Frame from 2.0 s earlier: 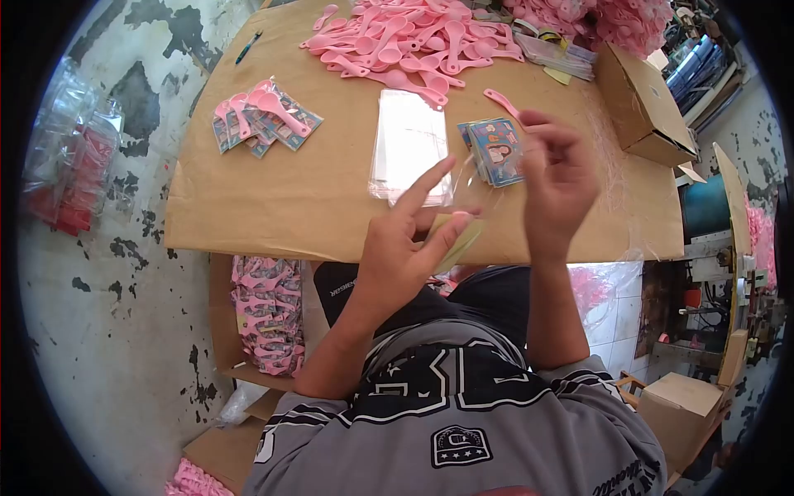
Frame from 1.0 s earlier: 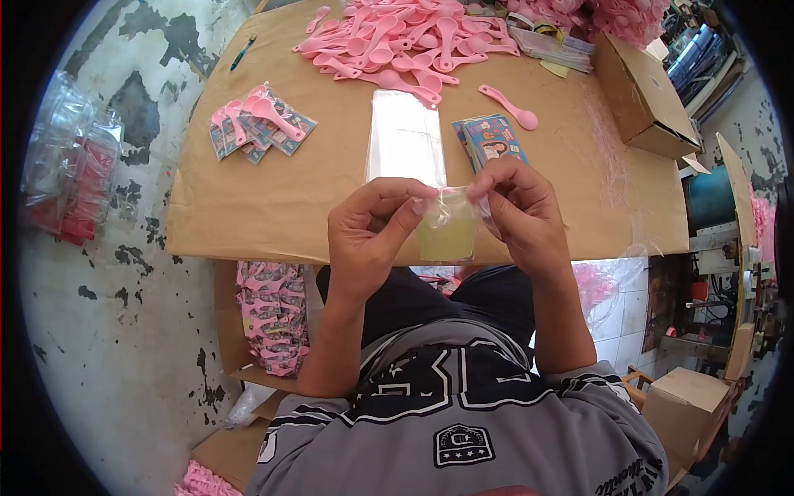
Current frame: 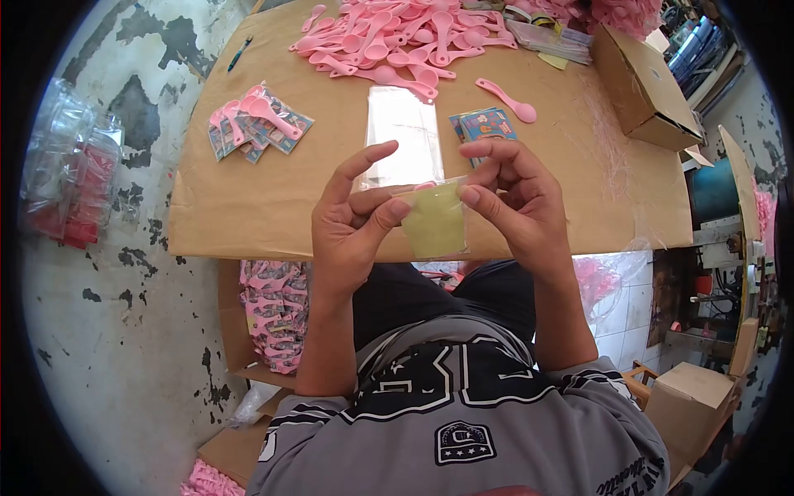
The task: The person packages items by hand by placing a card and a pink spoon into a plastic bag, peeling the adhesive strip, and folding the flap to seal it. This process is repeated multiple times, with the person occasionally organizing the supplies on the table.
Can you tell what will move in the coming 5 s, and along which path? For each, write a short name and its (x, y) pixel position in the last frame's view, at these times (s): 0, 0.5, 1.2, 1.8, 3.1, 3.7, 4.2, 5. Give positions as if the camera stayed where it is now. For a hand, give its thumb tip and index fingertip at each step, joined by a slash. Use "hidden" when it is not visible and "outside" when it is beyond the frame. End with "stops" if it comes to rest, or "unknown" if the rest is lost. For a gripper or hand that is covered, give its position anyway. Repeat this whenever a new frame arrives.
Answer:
bagged pink spoon with card: (434, 221) (302, 125) (285, 124) stops
clear plastic bag: hidden hidden (370, 158) (357, 134) (418, 172) (424, 184) (415, 197) (335, 182)
blue picture card: hidden (488, 141) (531, 129) (439, 180) (435, 170) (424, 181) (410, 190) (340, 177)
left hand: (406, 202)/(389, 148) (284, 145)/(281, 114) (365, 143)/(359, 146) (361, 146)/(366, 131) (412, 157)/(410, 140) (410, 167)/(393, 114) (399, 159)/(407, 112) (309, 146)/(328, 127)
right hand: (469, 190)/(466, 152) (526, 143)/(523, 129) (527, 135)/(529, 145) (455, 190)/(454, 180) (476, 179)/(475, 167) (450, 189)/(443, 189) (436, 205)/(447, 209) (490, 86)/(483, 68)

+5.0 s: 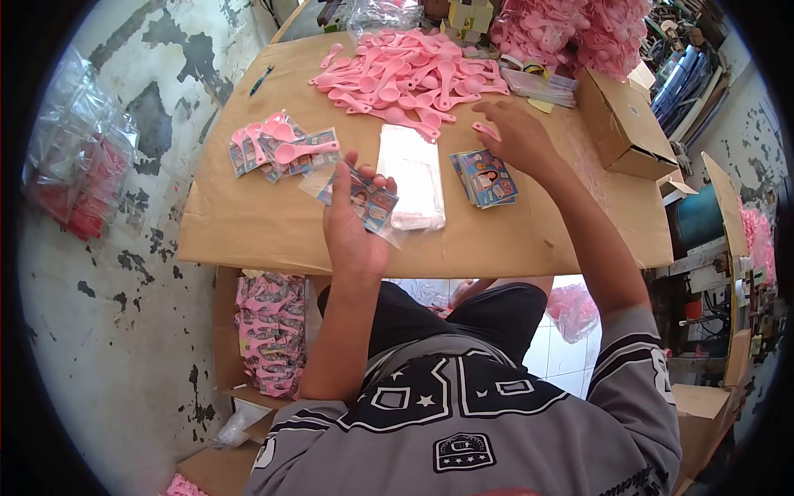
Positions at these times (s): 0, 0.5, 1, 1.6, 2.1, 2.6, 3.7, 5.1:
clear plastic bag: (356, 201) (342, 206) (357, 197) (352, 196) (411, 198) (411, 206) (448, 234) (452, 228)
blue picture card: (359, 198) (342, 203) (357, 196) (354, 193) (407, 197) (404, 200) (448, 239) (452, 231)
pink plastic spoon: (490, 133) (521, 105) (425, 213) (448, 216) (406, 196) (396, 190) hidden hidden
left hand: (337, 168)/(353, 154) (316, 177)/(332, 161) (322, 174)/(341, 153) (323, 177)/(339, 149) (373, 175)/(400, 156) (397, 170)/(418, 153) (451, 228)/(436, 175) (422, 209)/(429, 197)
right hand: (485, 128)/(480, 113) (533, 97)/(529, 78) (472, 223)/(474, 218) (494, 223)/(497, 216) (454, 228)/(462, 213) (487, 237)/(481, 220) (462, 186)/(461, 169) (477, 204)/(466, 207)

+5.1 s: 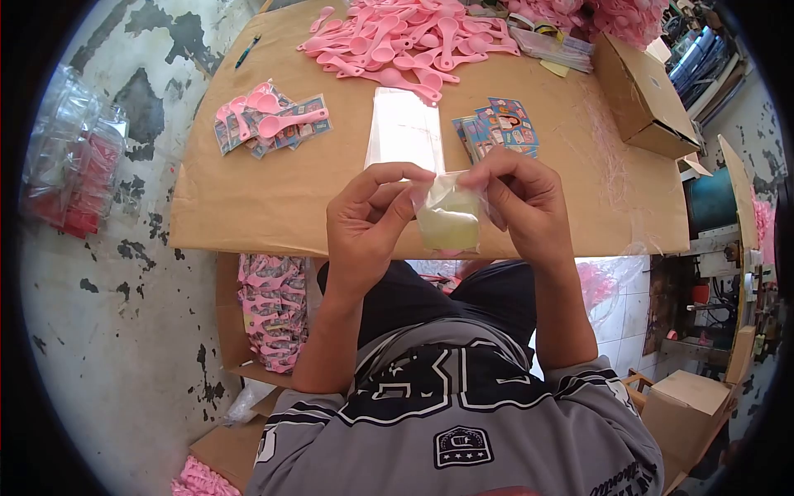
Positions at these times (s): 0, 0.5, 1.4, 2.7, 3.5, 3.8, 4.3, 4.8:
bagged pink spoon with card: (293, 120) (293, 120) (307, 115) (245, 112) stops
clear plastic bag: (448, 217) (437, 217) (287, 137) (228, 143) stops
blue picture card: (448, 219) (437, 218) (288, 138) (230, 143) stops
pink plastic spoon: hidden hidden (287, 133) (226, 142) stops
clear plastic bag: hidden hidden hidden (379, 138) (365, 157) (390, 171) (402, 175) (417, 184)
blue picture card: hidden hidden (509, 122) (535, 111) (443, 174) (442, 174) (455, 170) (447, 183)
left hand: (415, 187)/(424, 172) (406, 204)/(408, 178) (306, 143)/(303, 104) (362, 139)/(359, 145) (360, 153)/(367, 135) (386, 157)/(393, 136) (400, 160)/(405, 142) (414, 172)/(417, 148)
right hand: (483, 181)/(470, 183) (458, 197)/(455, 185) (632, 140)/(633, 117) (536, 128)/(540, 131) (470, 189)/(462, 185) (465, 191)/(460, 185) (476, 186)/(471, 180) (477, 195)/(475, 184)

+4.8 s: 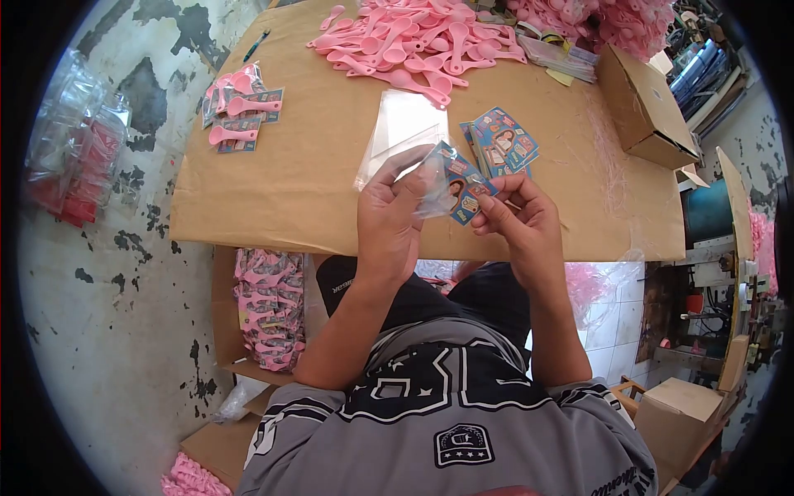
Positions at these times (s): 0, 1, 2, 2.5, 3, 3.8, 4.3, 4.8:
clear plastic bag: (428, 184) (424, 228) (325, 195) (283, 183) (330, 166) (400, 176) (461, 216) (451, 194)
blue picture card: (459, 184) (413, 226) (319, 193) (278, 183) (333, 166) (395, 170) (436, 193) (452, 201)
pink plastic spoon: hidden (410, 101) (408, 85) (427, 162) (398, 198) (384, 155) (433, 179) (443, 241)
left hand: (427, 172)/(429, 149) (410, 195)/(418, 148) (294, 161)/(315, 144) (241, 165)/(256, 143) (299, 141)/(324, 118) (374, 129)/(404, 115) (380, 138)/(416, 123) (454, 173)/(443, 131)
right hand: (486, 197)/(484, 186) (438, 237)/(454, 247) (429, 96)/(430, 81) (480, 176)/(478, 165) (446, 220)/(436, 199) (483, 232)/(479, 217) (462, 210)/(449, 185) (498, 166)/(516, 126)

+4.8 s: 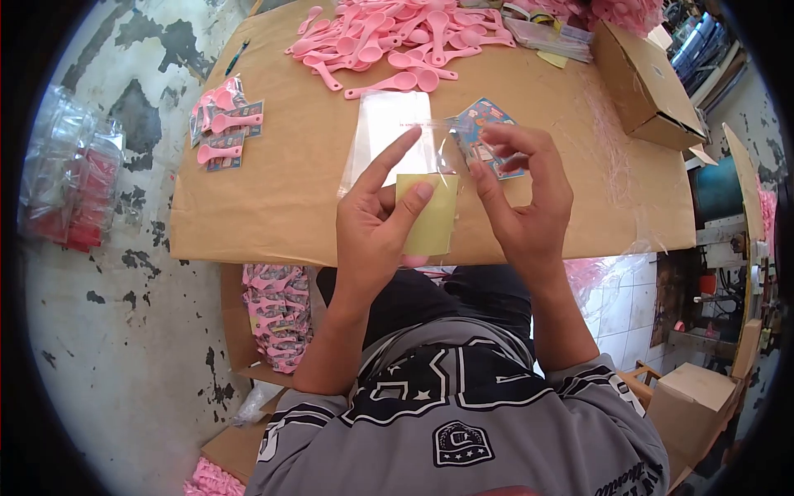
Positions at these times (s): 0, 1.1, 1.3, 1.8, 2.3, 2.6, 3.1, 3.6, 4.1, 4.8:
clear plastic bag: (427, 205) (416, 209) (423, 207) (435, 231) (413, 232) (420, 214) (220, 137) (238, 135) stops
blue picture card: (426, 215) (415, 211) (423, 207) (435, 229) (413, 232) (420, 214) (222, 138) (239, 136) stops
pink plastic spoon: (416, 259) (414, 245) (423, 242) (432, 269) (315, 197) (269, 168) (221, 138) (240, 145) (236, 131) (236, 131)
blue picture card: hidden hidden hidden hidden hidden hidden (488, 132) (488, 132) (493, 126) (552, 121)
left hand: (428, 182)/(416, 135) (411, 187)/(417, 167) (405, 190)/(410, 165) (400, 210)/(408, 199) (397, 221)/(387, 192) (403, 234)/(407, 203) (201, 150)/(190, 120) (255, 125)/(231, 92) (324, 120)/(309, 126) (324, 148)/(332, 149)
right hand: (477, 169)/(492, 124) (461, 181)/(453, 167) (453, 177)/(446, 165) (470, 195)/(457, 198) (435, 211)/(433, 184) (440, 211)/(450, 164) (531, 181)/(533, 169) (523, 149)/(540, 131) (505, 137)/(519, 135) (554, 135)/(546, 135)

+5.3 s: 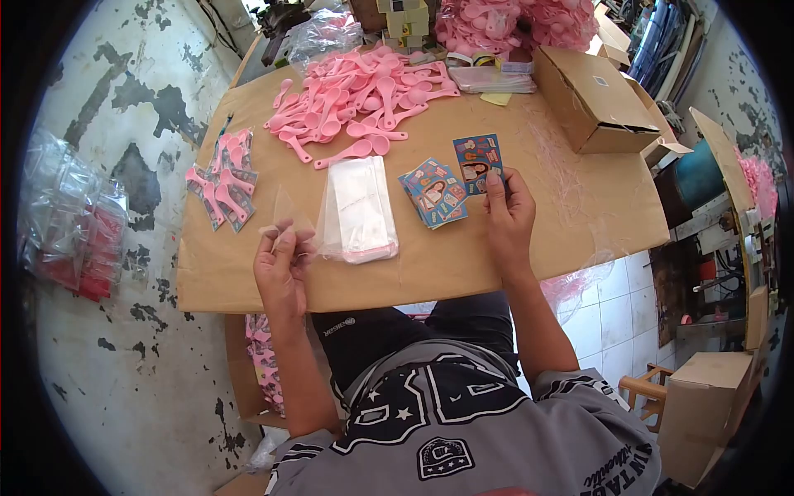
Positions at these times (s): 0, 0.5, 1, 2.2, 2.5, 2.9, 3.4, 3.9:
clear plastic bag: (290, 227) (307, 216) (316, 185) (331, 188) (331, 198) (332, 200) (285, 214) (273, 214)
blue picture card: (479, 164) (473, 156) (386, 192) (330, 183) (322, 193) (314, 192) (281, 212) (269, 212)
left hand: (289, 234)/(289, 222) (309, 211)/(309, 204) (332, 183)/(334, 172) (338, 178)/(330, 151) (313, 170)/(301, 137) (317, 174)/(320, 148) (258, 191)/(272, 179) (245, 198)/(260, 183)
right hand: (493, 175)/(483, 178) (490, 170)/(487, 163) (411, 198)/(411, 194) (364, 190)/(361, 187) (360, 197)/(358, 194) (351, 203)/(372, 206) (373, 152)/(376, 148) (389, 108)/(394, 110)

